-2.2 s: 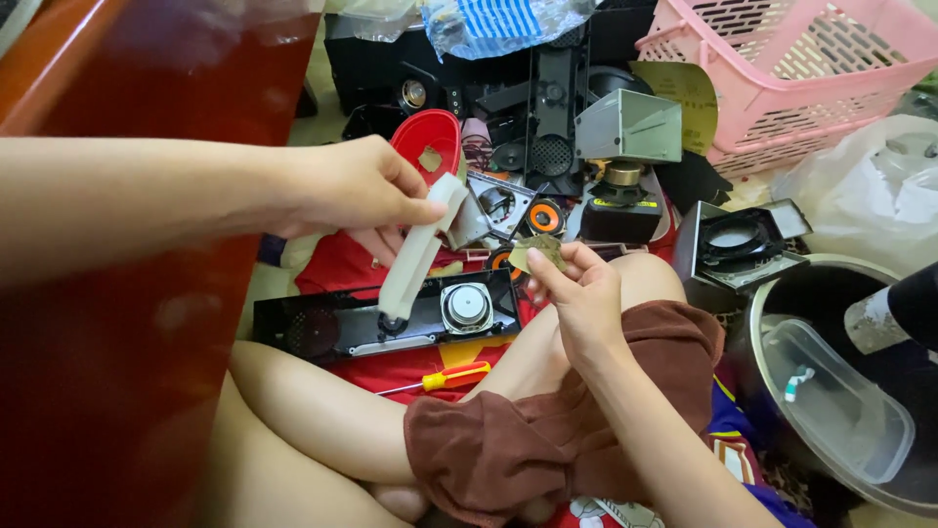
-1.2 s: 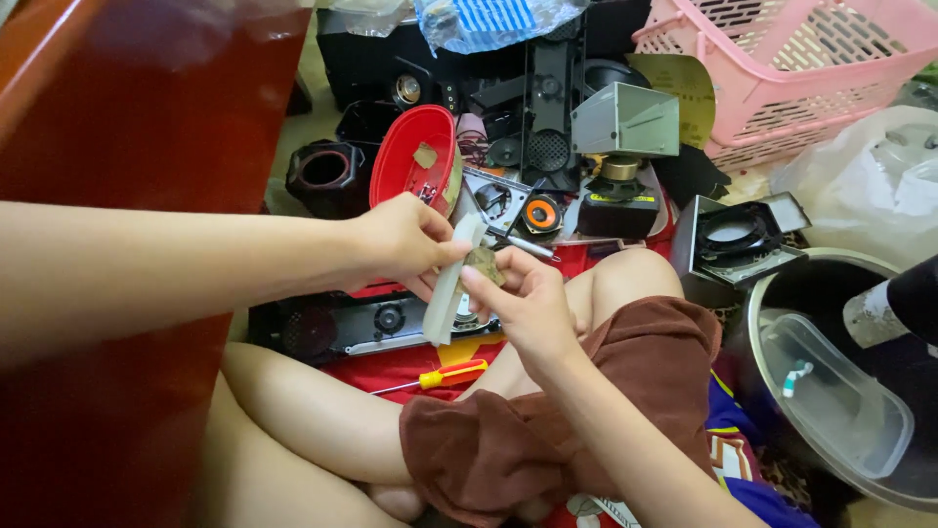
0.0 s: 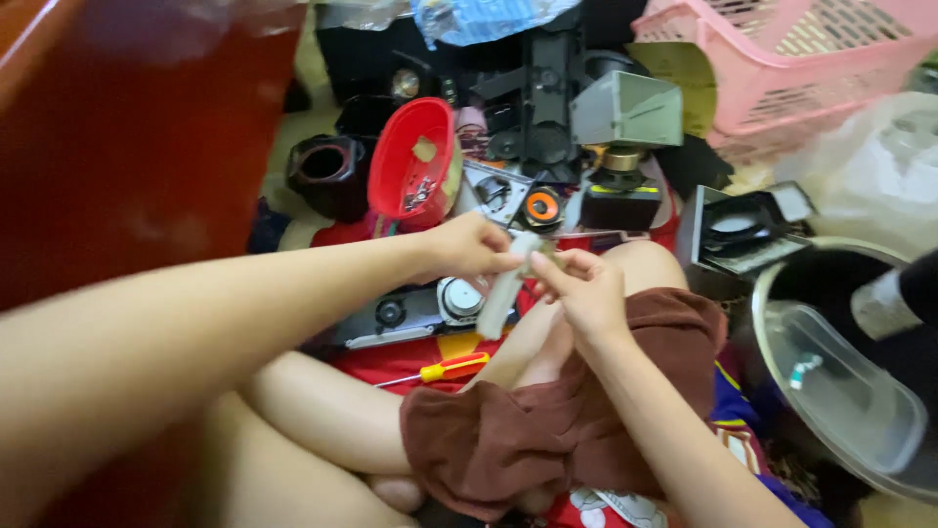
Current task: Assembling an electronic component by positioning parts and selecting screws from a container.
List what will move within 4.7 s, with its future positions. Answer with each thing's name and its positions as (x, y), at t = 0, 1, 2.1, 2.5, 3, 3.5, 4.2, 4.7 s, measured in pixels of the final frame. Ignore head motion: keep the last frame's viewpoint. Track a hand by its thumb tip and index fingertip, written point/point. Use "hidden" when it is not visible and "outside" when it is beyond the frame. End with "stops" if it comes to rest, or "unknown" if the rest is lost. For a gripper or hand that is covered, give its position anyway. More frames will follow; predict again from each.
translucent white plastic strip: (506, 285) (463, 317) (454, 315) (423, 314) stops
small olive sandpaper piece: (544, 254) (461, 280) (457, 291) (450, 317) (455, 320) (450, 329) stops
left hand: (519, 260)/(510, 268) (450, 297)/(456, 301) (434, 293)/(444, 297) (406, 293)/(412, 297) (401, 292)/(410, 295) (394, 291)/(404, 296) (399, 291)/(407, 295) (402, 289)/(408, 293)
right hand: (533, 257)/(541, 260) (461, 276)/(461, 258) (442, 306)/(440, 277) (437, 332)/(429, 298) (444, 332)/(437, 302) (440, 342)/(430, 314) (439, 349)/(429, 312) (431, 346)/(426, 306)

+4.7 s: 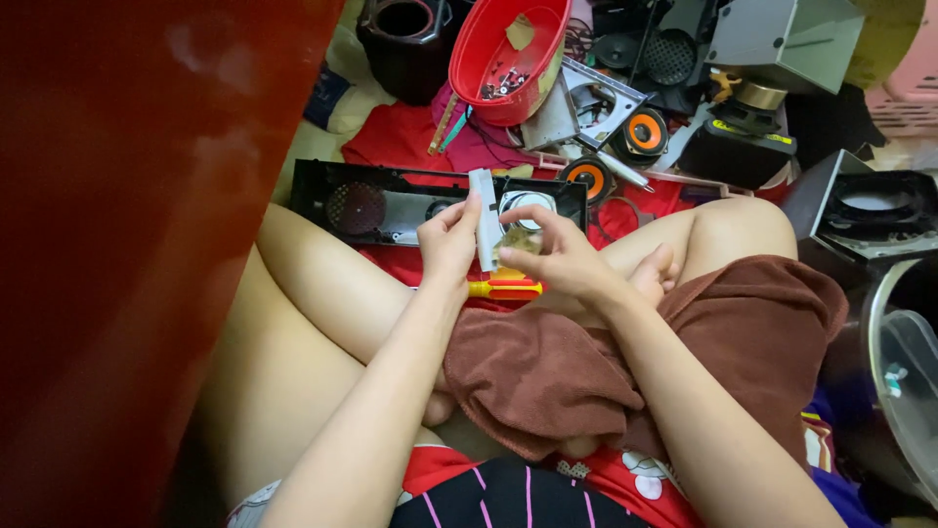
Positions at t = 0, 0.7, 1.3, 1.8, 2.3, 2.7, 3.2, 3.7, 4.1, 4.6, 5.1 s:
translucent white plastic strip: (487, 220) (501, 225) (520, 234) (537, 243) (483, 220) (485, 217) (484, 215) (493, 214) (503, 225) (499, 228) (502, 220)
small olive sandpaper piece: (517, 242) (525, 235) (545, 208) (560, 213) (590, 192) (592, 192) (556, 218) (526, 234) (524, 235) (517, 248) (516, 241)
left hand: (475, 191)/(476, 200) (494, 197)/(496, 206) (523, 202)/(521, 206) (538, 221)/(534, 225) (470, 191)/(507, 193) (470, 181)/(515, 180) (472, 180)/(510, 176) (476, 179)/(510, 180) (490, 190)/(522, 197) (488, 186)/(520, 197) (484, 181)/(524, 202)
right hand: (497, 257)/(499, 214) (509, 249)/(516, 205) (527, 210)/(543, 186) (543, 195)/(545, 194) (609, 161)/(591, 179) (602, 161)/(589, 194) (549, 198)/(551, 200) (508, 246)/(513, 230) (500, 246)/(506, 229) (495, 264)/(502, 245) (481, 254)/(493, 235)

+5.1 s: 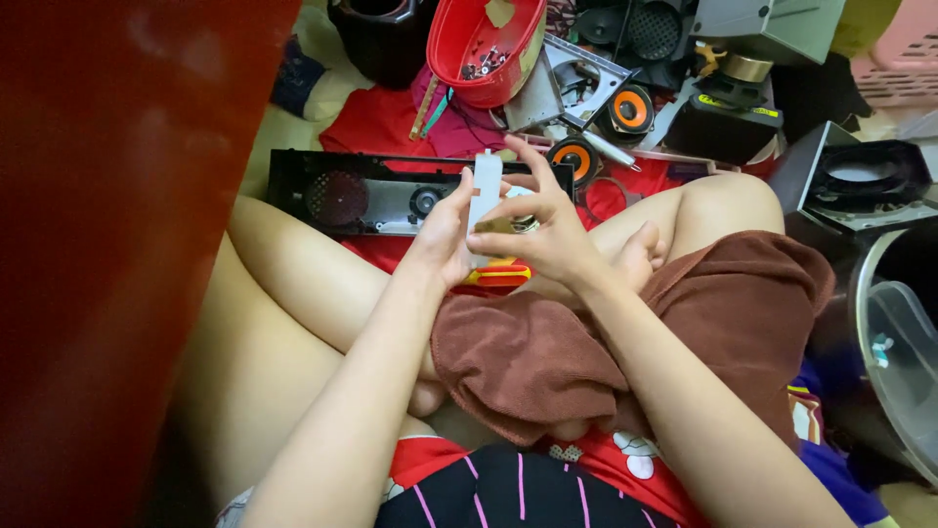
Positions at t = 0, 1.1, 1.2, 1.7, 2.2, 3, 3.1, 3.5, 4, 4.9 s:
translucent white plastic strip: (484, 205) (495, 212) (492, 215) (492, 213) (499, 238) (488, 237) (488, 236) (483, 244) (486, 240) (489, 236)
small olive sandpaper piece: (497, 227) (510, 204) (512, 203) (499, 212) (530, 182) (518, 195) (518, 194) (505, 199) (507, 196) (518, 187)
left hand: (463, 165)/(506, 185) (484, 165)/(523, 182) (484, 165)/(515, 182) (482, 169)/(502, 186) (487, 187)/(520, 222) (500, 206)/(502, 220) stops
right hand: (461, 243)/(473, 223) (478, 212)/(491, 191) (482, 209)/(495, 188) (472, 220)/(485, 198) (511, 183)/(522, 171) (495, 194)/(505, 180) (495, 196)/(504, 181) (490, 207)/(494, 191) (486, 207)/(497, 194) (495, 194)/(508, 183)

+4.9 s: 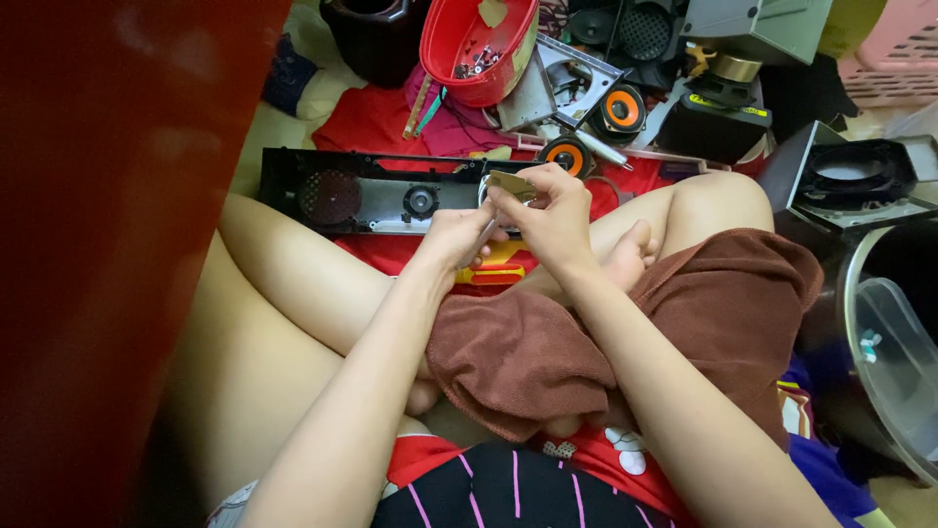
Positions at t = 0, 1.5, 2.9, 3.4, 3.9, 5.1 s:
translucent white plastic strip: (482, 235) (506, 204) (472, 191) (470, 190) (495, 203) (471, 192)
small olive sandpaper piece: (511, 185) (518, 177) (489, 207) (483, 224) (501, 206) (481, 232)
left hand: (491, 199)/(500, 221) (501, 197)/(496, 186) (465, 182)/(459, 175) (460, 182)/(457, 170) (490, 191)/(488, 178) (458, 183)/(457, 175)
right hand: (489, 192)/(502, 181) (537, 154)/(539, 211) (488, 195)/(502, 232) (483, 213)/(490, 241) (508, 182)/(511, 222) (485, 211)/(489, 242)

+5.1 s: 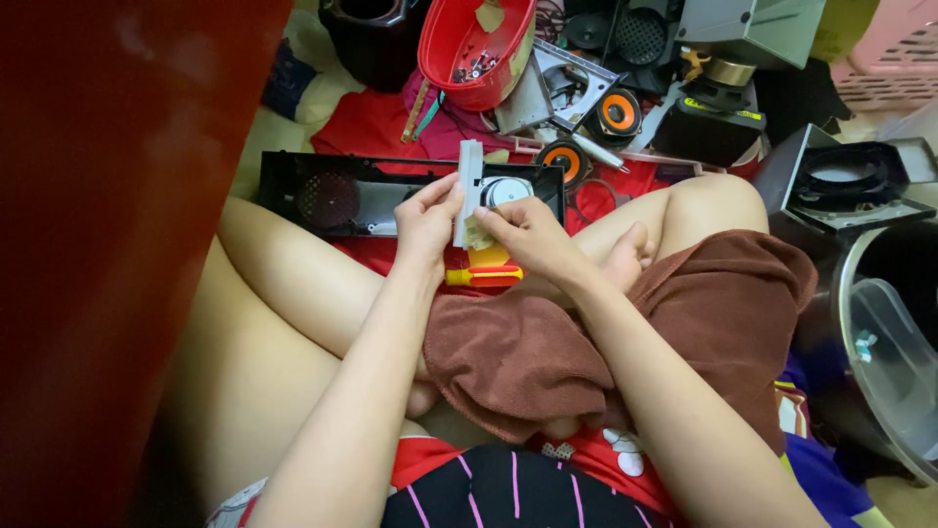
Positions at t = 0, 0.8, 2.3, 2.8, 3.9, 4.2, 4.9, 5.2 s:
translucent white plastic strip: (469, 194) (484, 202) (488, 249) (447, 255) (441, 251) (442, 260) (407, 224) (419, 236)
small olive sandpaper piece: (479, 233) (480, 230) (513, 200) (467, 229) (470, 225) (459, 241) (484, 239) (478, 252)
left hand: (456, 184)/(455, 176) (472, 190)/(474, 184) (485, 224)/(487, 230) (453, 254)/(445, 239) (443, 226)/(443, 235) (428, 216)/(451, 241) (388, 216)/(399, 205) (402, 216)/(414, 213)
right hand: (483, 212)/(487, 244) (488, 216)/(499, 247) (527, 195)/(536, 227) (457, 240)/(476, 226) (451, 234)/(463, 217) (447, 248)/(453, 233) (467, 247)/(490, 207) (486, 394)/(484, 356)

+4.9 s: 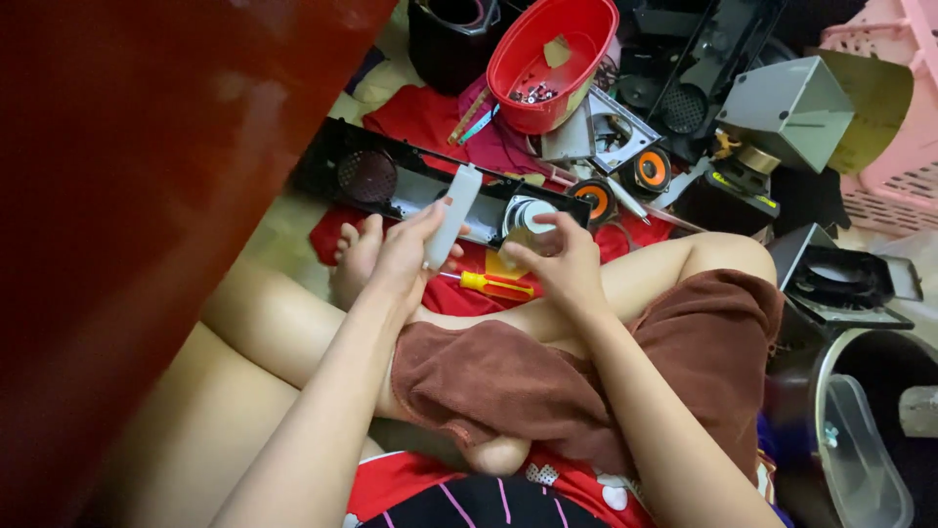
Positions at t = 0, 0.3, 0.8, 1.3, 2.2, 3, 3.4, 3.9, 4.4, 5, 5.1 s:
translucent white plastic strip: (451, 216) (460, 230) (489, 285) (500, 288) (526, 293) (488, 268) (482, 260) (491, 244) (483, 243) (517, 265) (530, 257)
brown towel: (598, 378) (598, 378) (634, 340) (646, 354) (648, 348) (633, 355) (615, 356) (620, 352) (617, 350) (607, 378) (611, 378)
left hand: (440, 203)/(448, 198) (452, 206)/(459, 208) (492, 255)/(504, 244) (465, 228)/(528, 250) (561, 283)/(554, 315) (489, 242)/(497, 263) (477, 234)/(488, 259) (491, 222)/(492, 239) (481, 223)/(486, 233) (511, 241)/(514, 258) (525, 239)/(531, 251)
right hand: (501, 251)/(529, 222) (493, 387)/(496, 353) (605, 261)/(595, 274) (490, 265)/(511, 265) (588, 221)/(578, 270) (511, 279)/(521, 267) (504, 274)/(519, 270) (523, 274)/(526, 250) (530, 283)/(531, 257) (573, 295)/(569, 280) (579, 283)/(576, 268)

